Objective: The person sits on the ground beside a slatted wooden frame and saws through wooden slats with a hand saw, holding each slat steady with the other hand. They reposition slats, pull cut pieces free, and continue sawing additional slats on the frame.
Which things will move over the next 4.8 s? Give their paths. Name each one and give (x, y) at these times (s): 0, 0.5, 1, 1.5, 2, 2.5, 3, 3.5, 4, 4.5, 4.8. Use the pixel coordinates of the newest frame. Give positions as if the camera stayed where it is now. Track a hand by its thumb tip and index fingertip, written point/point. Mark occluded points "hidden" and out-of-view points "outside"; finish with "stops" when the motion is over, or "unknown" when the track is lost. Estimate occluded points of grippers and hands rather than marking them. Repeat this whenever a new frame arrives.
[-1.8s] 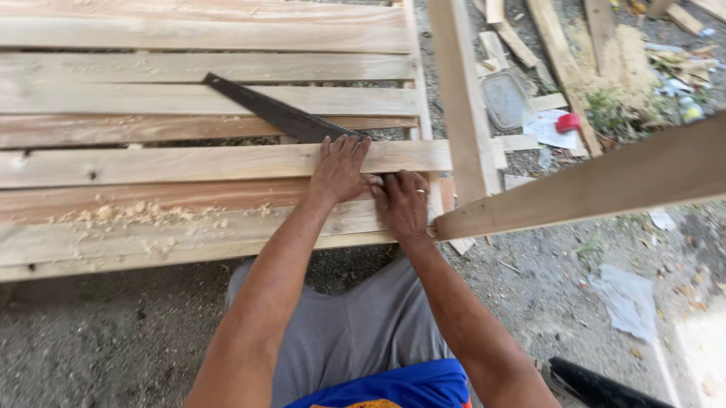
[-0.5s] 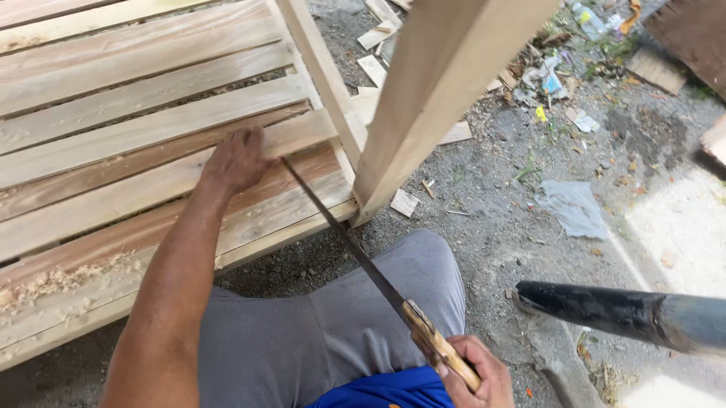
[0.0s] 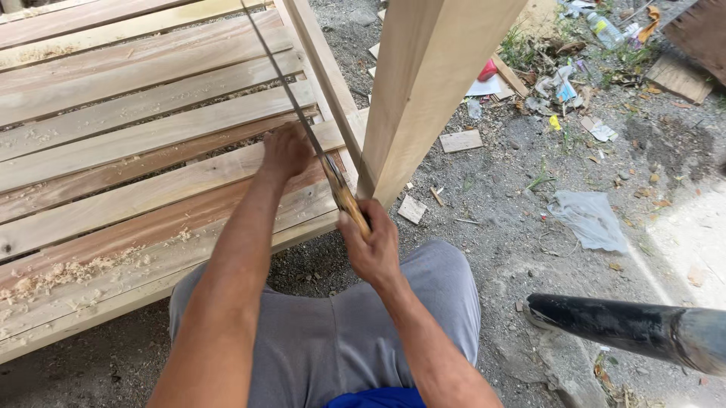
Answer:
hand saw with wooden handle: (314, 142) (338, 157) (352, 177) (352, 177) (353, 173) (346, 142) (353, 159) (363, 193) (371, 225) (356, 171) (373, 229)
pale wooden slat with dark knots: (170, 188) (189, 182) (193, 184) (191, 178) (190, 178) (184, 169) (195, 188) (190, 205) (193, 202) (190, 204) (188, 196)
left hand: (309, 137)/(301, 129) (320, 120)/(316, 129) (321, 118)/(314, 135) (320, 116)/(314, 132) (320, 115)/(312, 136) (316, 100)/(309, 123) (328, 125)/(318, 148) (334, 135)/(322, 154) (333, 135)/(323, 160) (331, 135)/(322, 159) (328, 123)/(319, 145)
right hand: (344, 218)/(352, 217) (354, 218)/(363, 223) (378, 248)/(384, 257) (383, 249)/(393, 228) (383, 251)/(391, 230) (379, 232)/(387, 209) (387, 246)/(396, 222) (389, 273)/(398, 247) (391, 288)/(400, 261) (382, 259)/(388, 235) (390, 290)/(400, 261)

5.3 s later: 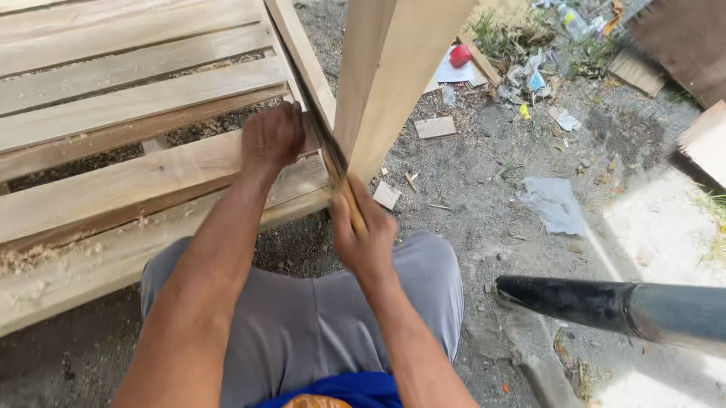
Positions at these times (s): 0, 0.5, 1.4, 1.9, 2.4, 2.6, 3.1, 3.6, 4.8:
hand saw with wooden handle: (322, 130) (333, 172) (324, 144) (336, 193) (329, 181) (341, 209) (328, 172) (323, 148) (315, 163)
pale wooden slat with dark knots: (147, 179) (138, 182) (132, 182) (127, 189) (127, 182) (129, 188) (126, 178) (118, 186) (128, 164)
left hand: (297, 109)/(291, 134) (299, 106)/(290, 134) (299, 106)/(289, 132) (298, 113)/(288, 135) (296, 99)/(287, 123) (302, 112)/(289, 134) (293, 101)/(285, 120) (295, 101)/(287, 130) (279, 118)/(249, 96)
right hand: (350, 229)/(360, 205) (361, 255)/(368, 228) (342, 220)/(354, 197) (356, 264)/(364, 234) (351, 243)/(359, 218) (352, 255)/(359, 231) (349, 238)/(359, 215) (351, 246)/(362, 221) (339, 243)/(353, 221)

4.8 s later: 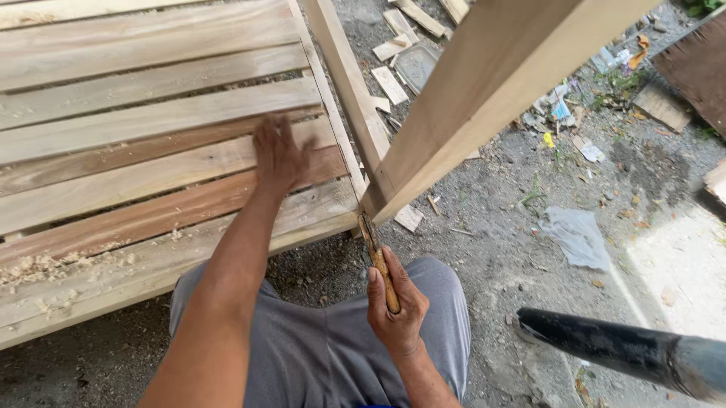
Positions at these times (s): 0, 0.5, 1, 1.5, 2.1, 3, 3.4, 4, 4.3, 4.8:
hand saw with wooden handle: (354, 187) (222, 128) (130, 158) (141, 152) (93, 150) (140, 146) (128, 144) (171, 104) (190, 94) (204, 82)
pale wooden slat with dark knots: (165, 175) (92, 189) (2, 209) (48, 202) outside (90, 202) (66, 206) (83, 208) (93, 213) (93, 213)
long pale wooden slat: (159, 118) (159, 118) (159, 118) (159, 118) (159, 118) (159, 118) (159, 118) (159, 118) (72, 129) (88, 128)
left hand: (314, 137)/(285, 114) (233, 134)/(222, 128) (186, 165)/(159, 144) (169, 163)/(165, 160) (170, 165)/(187, 163) (187, 181)/(158, 158) (175, 177)/(142, 157) (167, 157)/(129, 144) (208, 133)/(177, 103) (210, 131)/(174, 111)
right hand: (374, 270)/(389, 247) (282, 205)/(276, 176) (251, 216)/(233, 191) (231, 205)/(224, 187) (236, 186)/(228, 179) (252, 193)/(233, 168) (241, 193)/(232, 165) (251, 179)/(240, 157) (257, 173)/(250, 152) (265, 172)/(260, 150)

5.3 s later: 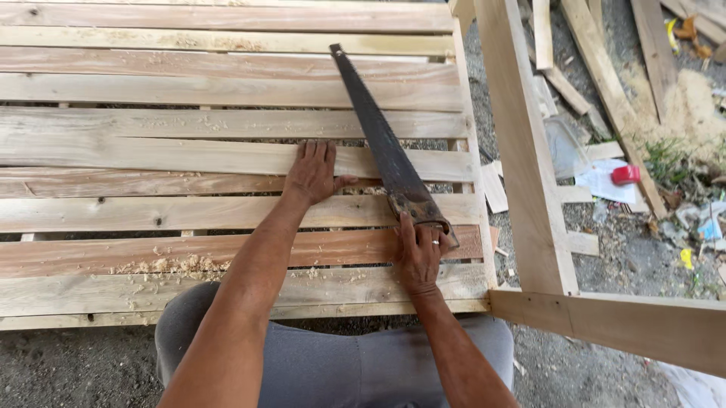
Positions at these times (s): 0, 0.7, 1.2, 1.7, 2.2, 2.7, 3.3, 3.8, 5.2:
hand saw with wooden handle: (391, 159) (273, 254) (256, 257) stops
long pale wooden slat: (238, 156) (188, 164) (124, 162) (154, 175) (216, 186) (210, 196) (220, 206) (216, 209) (185, 178)
left hand: (357, 178)/(330, 139) (306, 206)/(296, 176) (280, 191)/(260, 161) (253, 186)/(246, 142) (276, 198)/(288, 164) (248, 221)/(241, 168) (281, 197)/(262, 172) (246, 241)/(217, 193) (231, 172)/(189, 157)
right hand: (400, 230)/(407, 213) (356, 269)/(347, 249) (348, 180)/(354, 141) (334, 179)/(363, 174) (350, 219)/(365, 176) (361, 208)/(344, 169) (298, 198)/(276, 143) (263, 216)/(238, 180) (209, 151)/(232, 123)

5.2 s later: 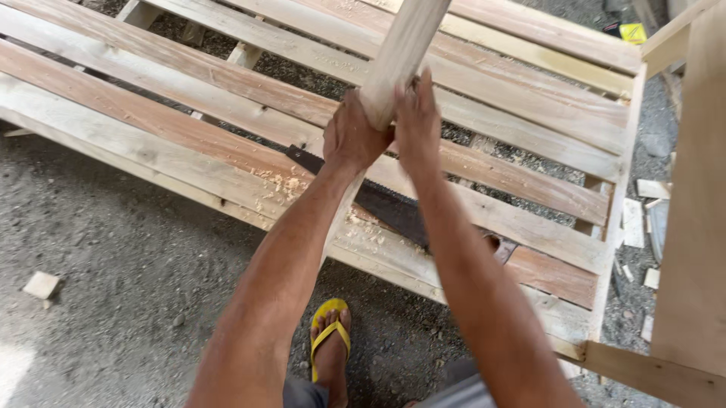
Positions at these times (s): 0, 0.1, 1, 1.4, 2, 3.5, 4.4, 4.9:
long pale wooden slat: (372, 119) (372, 114) (403, 126) (325, 131) (311, 173) (338, 163) (300, 148) (287, 146)
reddish-brown wooden slat: (289, 100) (289, 100) (289, 100) (289, 100) (289, 100) (289, 100) (341, 117) (342, 93)
left hand: (394, 131)/(361, 103) (403, 112)/(364, 76) (445, 15)/outside (332, 56)/(275, 49) (301, 124)/(268, 136) (301, 155)/(280, 157) (288, 146)/(272, 154) (288, 146)/(266, 156)
right hand: (394, 104)/(417, 87) (363, 182)/(403, 152) (360, 116)/(426, 40) (305, 163)/(333, 71) (309, 195)/(332, 158) (366, 207)/(368, 160) (399, 159)/(422, 124) (411, 138)/(438, 109)

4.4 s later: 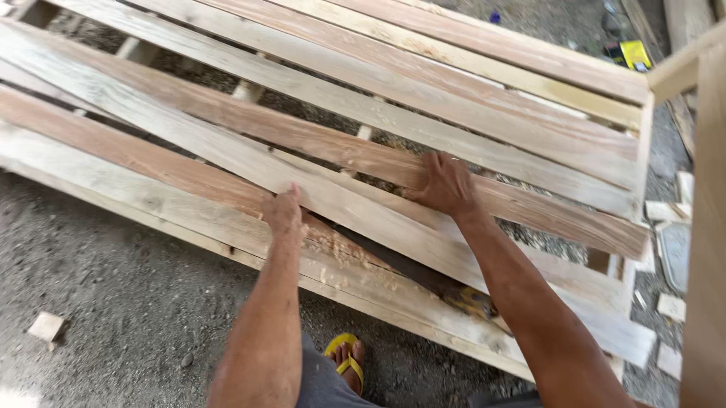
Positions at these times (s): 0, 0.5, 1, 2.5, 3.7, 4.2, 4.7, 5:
hand saw with wooden handle: (403, 266) (403, 266) (403, 266) (403, 266) (587, 311) (649, 365) (641, 394) (633, 399)
long pale wooden slat: (306, 185) (293, 183) (341, 164) (423, 191) (456, 209) (445, 200) (455, 207) (463, 211)
reddish-brown wooden slat: (346, 150) (347, 121) (432, 107) stops
left hand: (294, 184)/(277, 190) (294, 184)/(271, 192) (356, 174)/(356, 174) (516, 238)/(506, 201) (556, 182)/(542, 190) (579, 228)/(572, 219) (592, 232)/(563, 232) (592, 233)/(563, 239)
right hand: (406, 192)/(428, 156) (418, 172)/(445, 143) (406, 213)/(424, 169) (483, 269)/(502, 246) outside outside outside outside

